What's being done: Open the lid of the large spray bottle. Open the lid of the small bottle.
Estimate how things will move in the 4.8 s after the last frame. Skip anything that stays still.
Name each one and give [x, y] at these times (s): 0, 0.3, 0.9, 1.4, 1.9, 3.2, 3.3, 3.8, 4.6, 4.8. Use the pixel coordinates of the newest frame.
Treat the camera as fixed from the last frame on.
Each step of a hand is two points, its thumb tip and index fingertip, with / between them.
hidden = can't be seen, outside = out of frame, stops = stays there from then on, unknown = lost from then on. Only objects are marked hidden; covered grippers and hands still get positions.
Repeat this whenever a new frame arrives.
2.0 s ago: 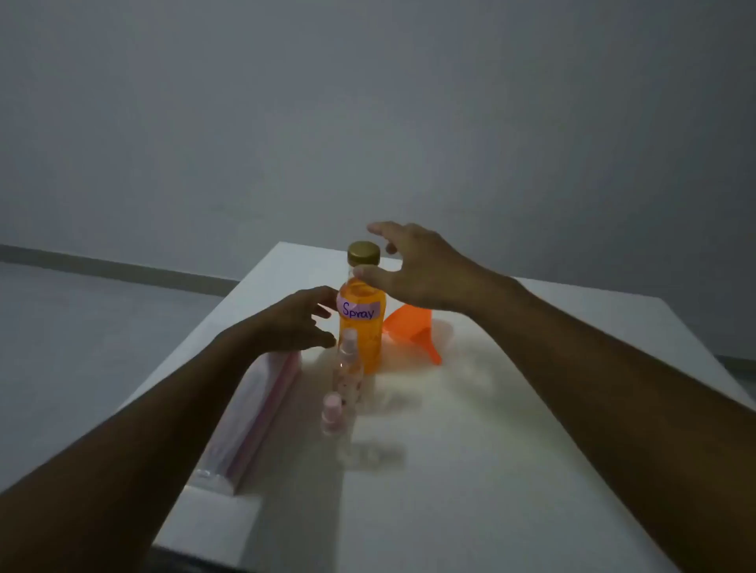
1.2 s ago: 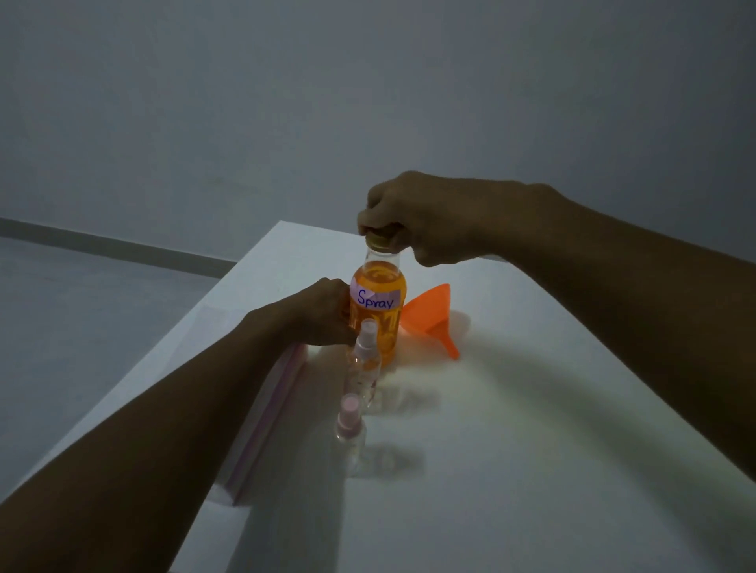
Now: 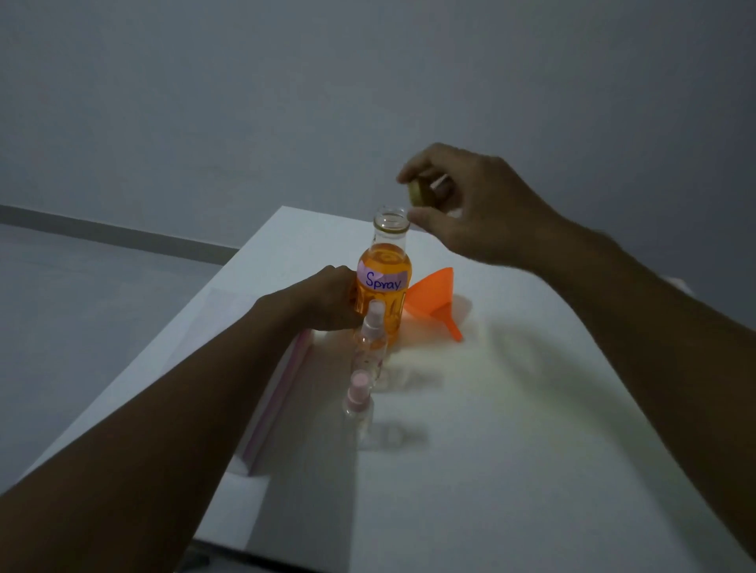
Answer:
gold bottle cap: [421, 193] [421, 252] [422, 344] stops
small bottle with red pattern: [371, 353] [371, 353] [371, 353] [446, 292] [572, 448] [559, 444] [560, 441] [563, 448] [577, 434] [649, 457]
pale pink spray pump with tube: [374, 315] [374, 315] [374, 315] [468, 256] [639, 448] [630, 443] [634, 443] [643, 448] [744, 425] outside
left hand: [380, 319]/[379, 308] [379, 321]/[382, 301] [368, 360]/[363, 331] [479, 324]/[440, 274] [621, 484]/[583, 417] [595, 466]/[571, 423] [593, 465]/[569, 421] [600, 473]/[573, 422] [605, 472]/[574, 419] [680, 496]/[640, 451]
right hand: [412, 218]/[405, 182] [425, 343]/[441, 336] [441, 371]/[456, 356] [579, 406]/[578, 385] [650, 438]/[627, 436] [611, 445]/[603, 427] [613, 455]/[597, 410] [623, 448]/[598, 420] [727, 435]/[736, 413] outside

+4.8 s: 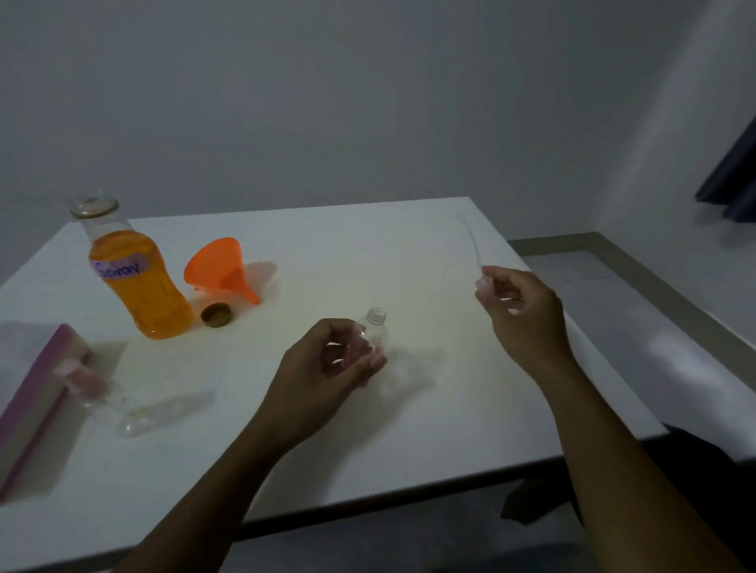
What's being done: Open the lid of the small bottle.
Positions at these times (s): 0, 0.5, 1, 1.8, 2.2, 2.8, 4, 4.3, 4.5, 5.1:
small bottle with red pattern: [366, 340] [472, 315] [475, 304] stops
pale pink spray pump with tube: [486, 286] [526, 305] stops
small plain clear bottle: [118, 411] [118, 411] [118, 411] [118, 411] [118, 411] [274, 352] [293, 351] [294, 354] [297, 352] [289, 346]
pink spray pump with tube: [80, 378] [80, 378] [80, 378] [80, 378] [80, 378] [310, 339] [331, 341] [342, 337] [343, 336] [374, 329]
left hand: [378, 360]/[362, 338] [483, 324]/[465, 303] [493, 325]/[467, 296] [229, 393]/[214, 377] [140, 392]/[85, 394] [293, 363]/[287, 326] [307, 355]/[311, 330] [311, 356]/[313, 332] [312, 357]/[314, 331] [302, 349]/[304, 331]
right hand: [483, 286]/[484, 270] [523, 305]/[527, 300] [524, 306]/[530, 302] [375, 409]/[362, 399] [302, 397]/[294, 362] [315, 330]/[317, 328] [328, 331]/[329, 325] [337, 348]/[333, 334] [336, 359]/[333, 318] [373, 335]/[361, 315]

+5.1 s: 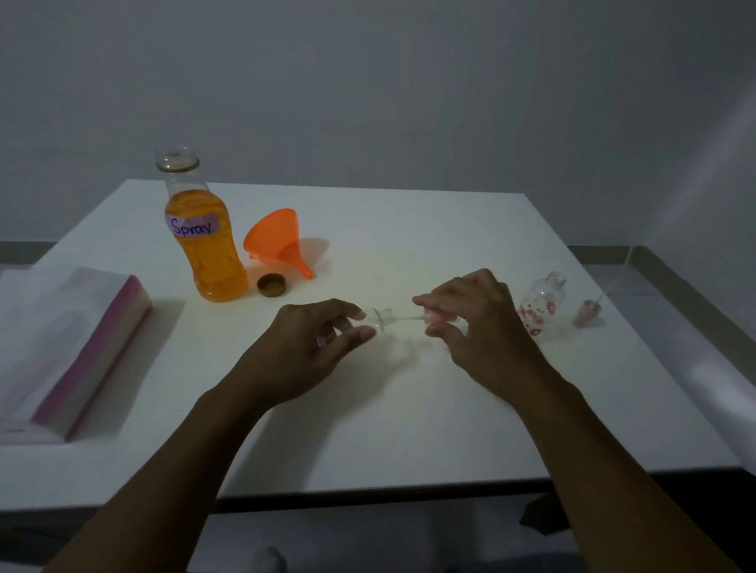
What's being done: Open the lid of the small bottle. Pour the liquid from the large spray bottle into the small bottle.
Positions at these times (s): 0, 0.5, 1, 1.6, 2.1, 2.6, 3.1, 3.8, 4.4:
large glass bottle labeled Spray: [202, 232] [202, 232] [202, 232] [202, 232] [200, 232] [200, 234] [246, 256] [315, 276] [306, 251]
orange funnel: [278, 240] [278, 240] [278, 240] [278, 240] [275, 235] [290, 215] [406, 173] [444, 239] [434, 257]
small plain clear bottle: [358, 324] [404, 314] [419, 322] [416, 329] stops
pink spray pump with tube: [437, 317] [457, 304] [460, 299] [455, 299] [455, 299] [455, 299] [455, 299] [455, 299] hidden
left hand: [370, 328]/[367, 311] [411, 325]/[406, 302] [426, 351]/[412, 310] [216, 290]/[210, 260] [226, 247]/[171, 224] [227, 236]/[187, 218] [267, 271]/[238, 238] [335, 297]/[308, 250] [321, 285]/[307, 233]
right hand: [432, 323]/[422, 301] [459, 295]/[458, 283] [455, 295]/[471, 277] [360, 382]/[366, 376] [259, 243]/[303, 204] [247, 217]/[304, 193] [379, 190]/[429, 146] [435, 266]/[473, 205] [421, 294]/[458, 220]

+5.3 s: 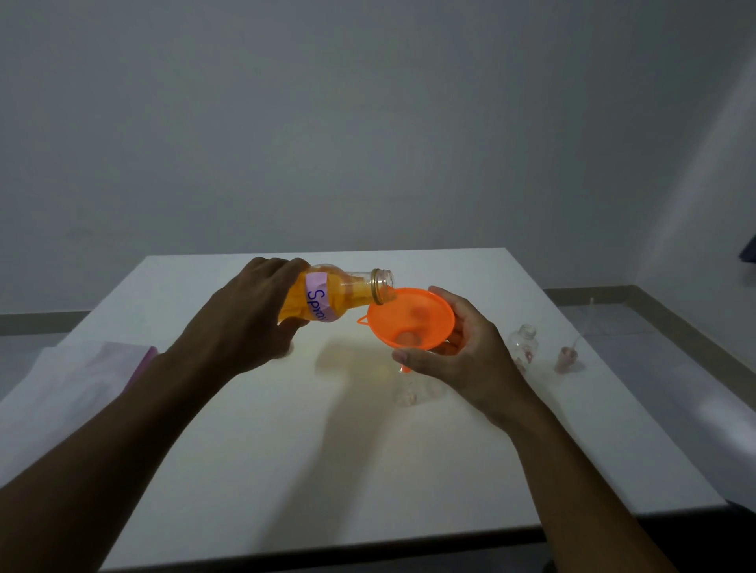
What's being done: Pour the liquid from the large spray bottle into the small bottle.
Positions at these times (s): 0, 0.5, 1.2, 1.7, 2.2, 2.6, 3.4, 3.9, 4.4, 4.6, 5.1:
large glass bottle labeled Spray: [307, 295] [309, 296] [313, 293] [315, 293] [316, 293] [316, 294] [317, 294] [319, 294] [326, 300] [326, 297] [326, 288]
orange funnel: [410, 321] [412, 321] [411, 321] [410, 322] [410, 321] [410, 322] [410, 321] [410, 322] [413, 313] [415, 310] [431, 293]
left hand: [302, 324]/[307, 271] [302, 322]/[308, 270] [305, 321]/[311, 266] [308, 321]/[315, 266] [310, 318]/[316, 264] [309, 321]/[316, 265] [310, 317]/[318, 265] [313, 317]/[319, 262] [331, 327]/[327, 286] [338, 323]/[331, 284] [335, 312]/[328, 277]
right hand: [399, 356]/[428, 288] [401, 353]/[430, 289] [401, 352]/[428, 289] [403, 351]/[429, 288] [401, 351]/[429, 289] [402, 351]/[429, 289] [404, 353]/[428, 288] [399, 351]/[428, 289] [406, 339]/[434, 278] [408, 335]/[435, 274] [425, 314]/[455, 261]

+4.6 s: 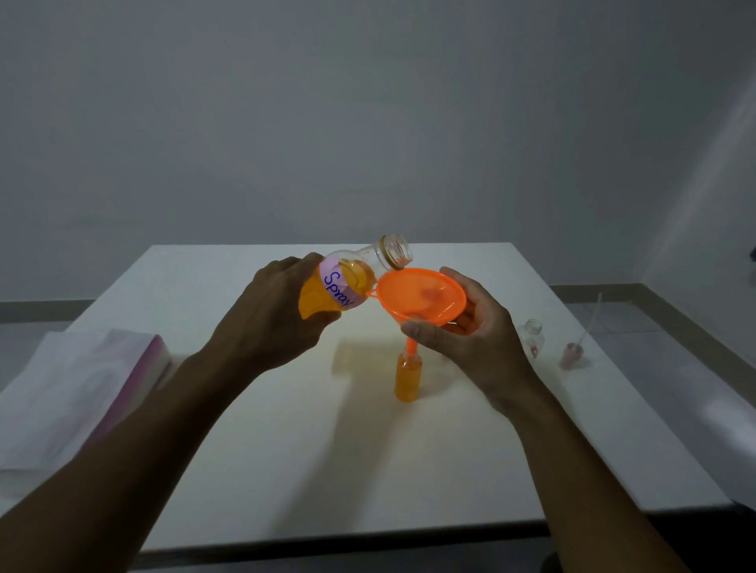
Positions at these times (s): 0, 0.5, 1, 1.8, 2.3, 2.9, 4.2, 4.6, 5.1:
large glass bottle labeled Spray: [331, 287] [331, 278] [432, 266] [464, 251] stops
orange funnel: [421, 300] [437, 284] [576, 266] [553, 285] stops
left hand: [342, 313]/[336, 273] [340, 302]/[333, 267] [439, 292]/[429, 256] [452, 276]/[459, 227] [444, 276]/[456, 227] [441, 274]/[455, 225] stops
right hand: [413, 326]/[441, 266] [431, 305]/[462, 252] [570, 278]/[597, 243] [541, 304]/[577, 257] [544, 303]/[572, 258] stops

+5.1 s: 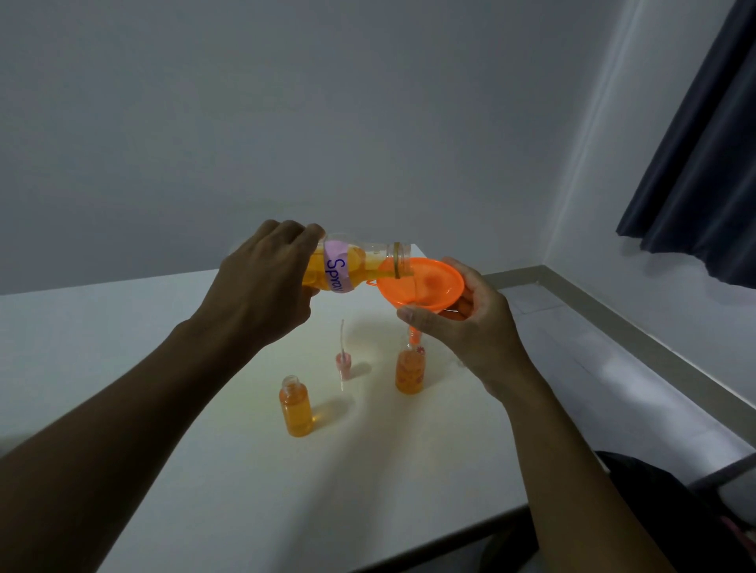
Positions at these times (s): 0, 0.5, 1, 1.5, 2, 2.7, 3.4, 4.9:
large glass bottle labeled Spray: [328, 265] [329, 265] [328, 266] [329, 265] [330, 264] [327, 269] [303, 282] [34, 350]
orange funnel: [419, 288] [420, 290] [418, 289] [418, 290] [417, 290] [420, 285] [423, 282] [169, 320]
left hand: [312, 291]/[317, 235] [312, 291]/[318, 236] [311, 291]/[317, 235] [313, 290]/[318, 233] [314, 290]/[319, 233] [325, 296]/[318, 242] [309, 311]/[293, 265] [61, 350]/[24, 339]
right hand: [410, 309]/[441, 255] [409, 309]/[442, 257] [409, 310]/[440, 257] [408, 309]/[438, 257] [403, 310]/[437, 259] [411, 305]/[444, 252] [412, 296]/[455, 247] [122, 323]/[191, 289]

